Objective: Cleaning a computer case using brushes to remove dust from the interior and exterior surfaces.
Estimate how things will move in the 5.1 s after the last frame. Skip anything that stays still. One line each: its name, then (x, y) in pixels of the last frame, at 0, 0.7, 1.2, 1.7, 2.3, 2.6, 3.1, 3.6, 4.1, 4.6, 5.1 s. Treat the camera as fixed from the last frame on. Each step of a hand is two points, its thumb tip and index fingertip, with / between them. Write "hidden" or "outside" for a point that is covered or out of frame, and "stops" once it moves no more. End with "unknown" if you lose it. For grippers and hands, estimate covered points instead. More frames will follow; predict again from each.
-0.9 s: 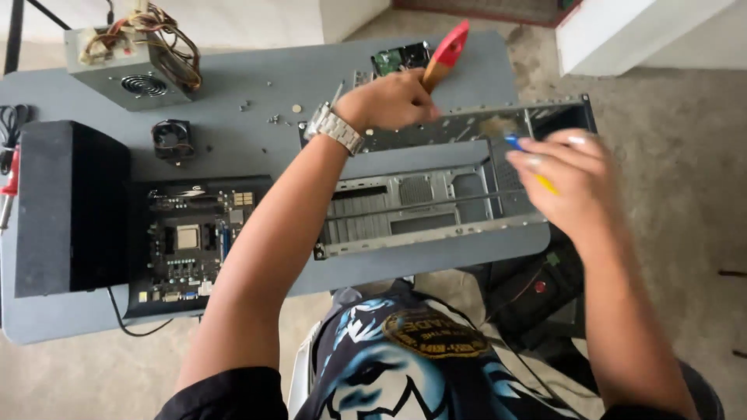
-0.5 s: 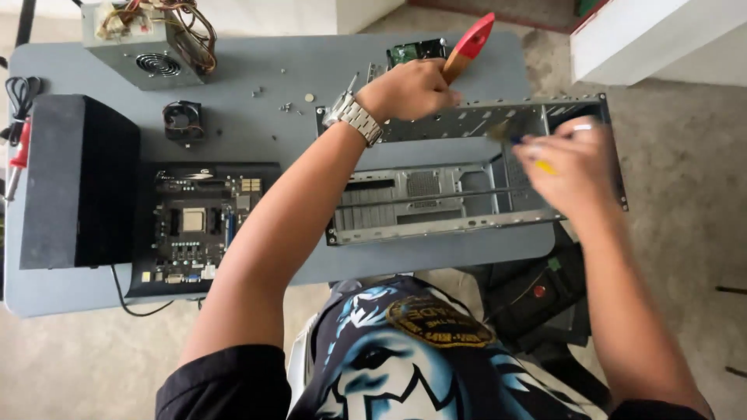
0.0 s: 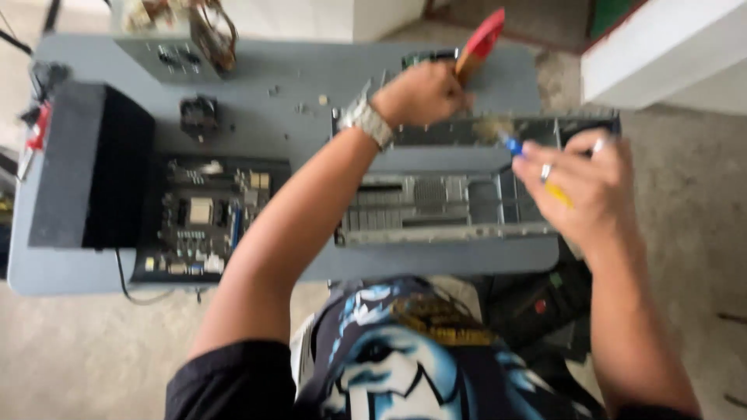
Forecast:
open metal computer case: (476, 177) (475, 176) (475, 172) (478, 177) (479, 180) (475, 177) (476, 185) (476, 190) (472, 194) (480, 204) (480, 241)
red-handled wooden brush: (468, 61) (394, 76) (397, 68) (407, 70) (403, 75) (395, 78) (398, 92) (391, 90) (383, 100) (390, 111) (375, 172)
blue and yellow paintbrush: (528, 161) (501, 165) (447, 171) (421, 168) (379, 178) (377, 179) (415, 184) (439, 185) (488, 179) (560, 180) (595, 232)
left hand: (471, 104)/(446, 114) (408, 89)/(379, 104) (409, 80)/(381, 97) (391, 90)/(401, 47) (394, 101)/(402, 54) (390, 82)/(408, 61) (400, 101)/(403, 68) (396, 103)/(398, 100) (398, 106)/(361, 137) (414, 143)/(380, 147) (402, 206)/(371, 202)
right hand: (512, 164)/(514, 169) (494, 170)/(491, 168) (441, 172)/(444, 177) (418, 169)/(414, 170) (370, 177)/(380, 185) (364, 185)/(378, 184) (412, 191)/(426, 197) (446, 184)/(448, 194) (486, 181)/(483, 179) (550, 169)/(555, 176) (587, 252)/(585, 234)

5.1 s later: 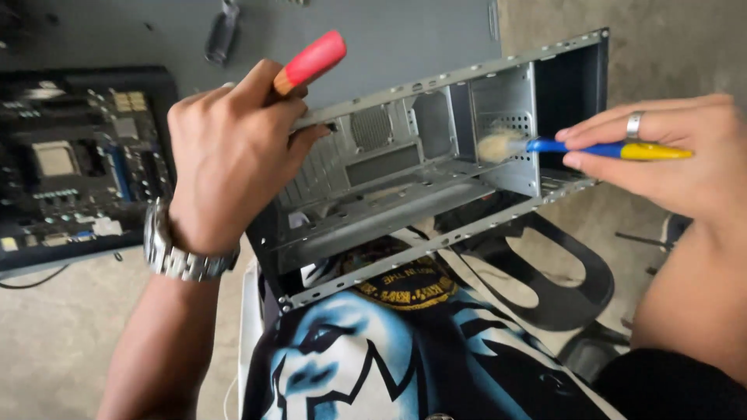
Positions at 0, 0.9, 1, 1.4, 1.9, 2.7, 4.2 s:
open metal computer case: (438, 169) (423, 170) (420, 163) (424, 171) (427, 180) (429, 173) (404, 162)
red-handled wooden brush: (280, 84) (285, 110) (277, 103) (285, 103) (287, 102) (288, 95) (280, 57)
blue and yellow paintbrush: (584, 148) (544, 158) (513, 138) (513, 172) (501, 180) (461, 180) (416, 187)
left hand: (329, 132)/(283, 134) (321, 138)/(281, 143) (321, 137)/(281, 142) (324, 142)/(286, 142) (324, 145)/(287, 144) (327, 142)/(288, 147) (349, 97)/(289, 90)
right hand: (571, 174)/(571, 151) (520, 169)/(507, 149) (516, 164)/(499, 150) (503, 186)/(490, 170) (484, 194)/(468, 180) (445, 200)/(437, 184) (389, 211)/(383, 190)

